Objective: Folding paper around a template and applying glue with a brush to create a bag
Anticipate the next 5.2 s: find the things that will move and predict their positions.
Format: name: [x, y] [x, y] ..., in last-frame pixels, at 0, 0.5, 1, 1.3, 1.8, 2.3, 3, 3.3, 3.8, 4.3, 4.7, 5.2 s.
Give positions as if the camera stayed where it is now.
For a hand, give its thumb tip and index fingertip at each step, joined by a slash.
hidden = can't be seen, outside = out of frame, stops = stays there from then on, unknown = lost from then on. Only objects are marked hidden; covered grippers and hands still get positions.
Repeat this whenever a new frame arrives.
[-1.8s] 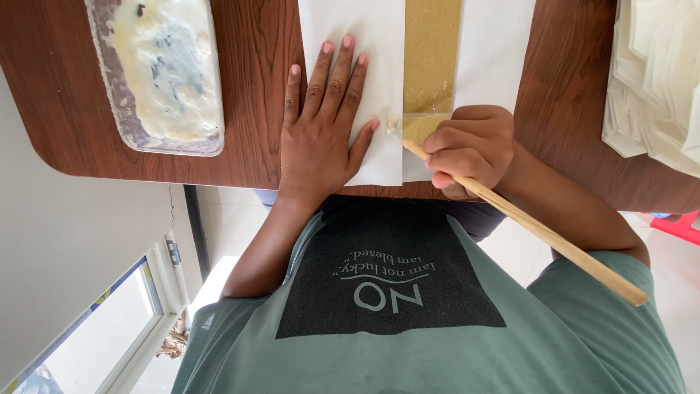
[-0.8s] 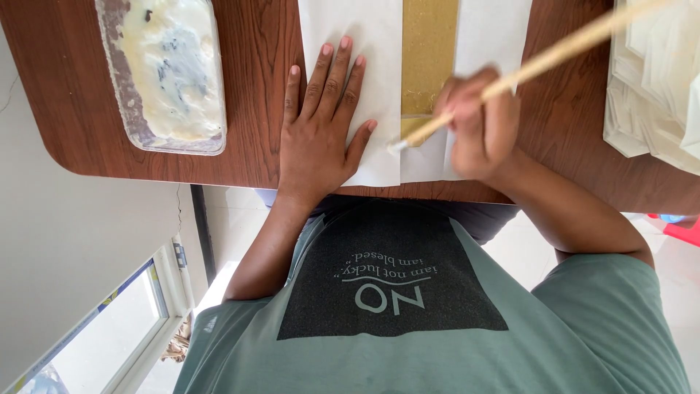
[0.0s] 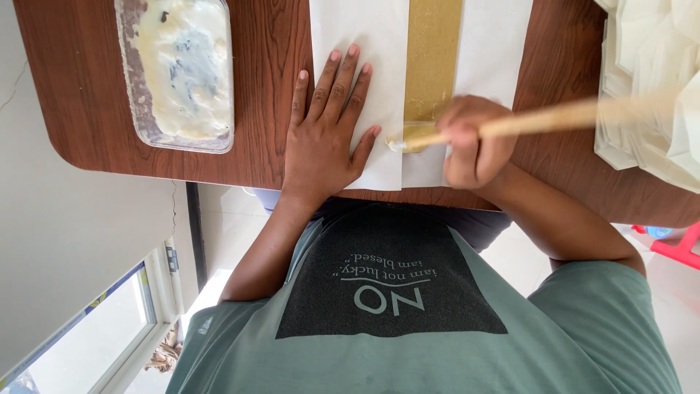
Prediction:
long wooden glue brush: [514, 124] [487, 186] [500, 83] [525, 92] [443, 234] [468, 218] [532, 145] [491, 182] [453, 103] [523, 177] [490, 176] [435, 106]
right hand: [465, 127]/[452, 131] [437, 164]/[435, 151] [457, 106]/[443, 120] [471, 98]/[462, 97] [411, 216]/[423, 191] [422, 201]/[425, 180] [502, 144]/[479, 135] [433, 169]/[426, 160] [431, 126]/[416, 138] [484, 169]/[470, 157] [429, 172]/[422, 165] [420, 129]/[410, 141]

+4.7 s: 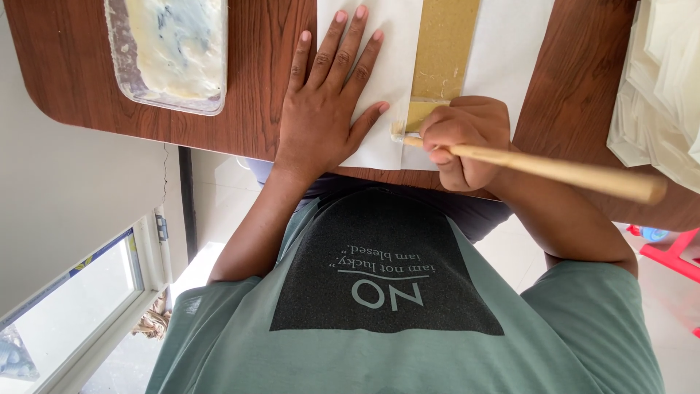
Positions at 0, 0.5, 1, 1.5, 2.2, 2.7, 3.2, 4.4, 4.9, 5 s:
long wooden glue brush: [503, 159] [449, 79] [524, 100] [523, 75] [476, 51] [528, 132] [514, 182] [494, 214] [515, 147] [511, 98]
left hand: [392, 100]/[379, 32] [393, 100]/[380, 31] [392, 98]/[382, 32] [391, 98]/[382, 31] [388, 94]/[383, 28] [391, 96]/[384, 30] [387, 91]/[384, 26] [394, 96]/[390, 17] stops
right hand: [437, 150]/[429, 143] [431, 103]/[418, 116] [448, 117]/[436, 113] [513, 78]/[483, 85] [454, 63]/[439, 81] [510, 123]/[484, 123] [466, 158]/[461, 142] [445, 188]/[440, 158] [445, 144]/[433, 143] [444, 120]/[431, 130]

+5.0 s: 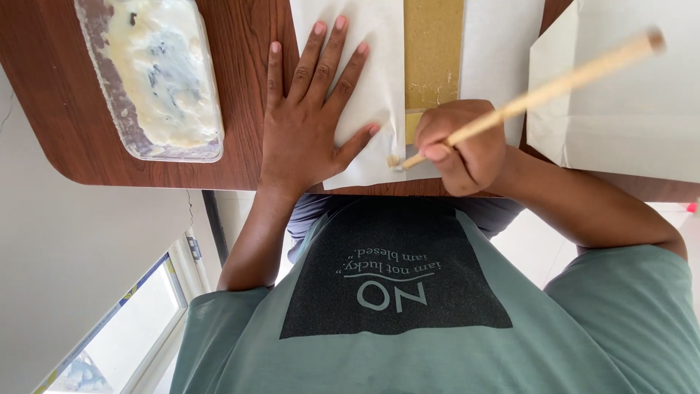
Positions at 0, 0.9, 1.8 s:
long wooden glue brush: [500, 114] [425, 116] [162, 93]
left hand: [384, 121]/[366, 44] [320, 150]/[323, 145] [108, 148]/[113, 145]
right hand: [433, 146]/[424, 151] [404, 126]/[437, 49] [199, 79]/[178, 56]

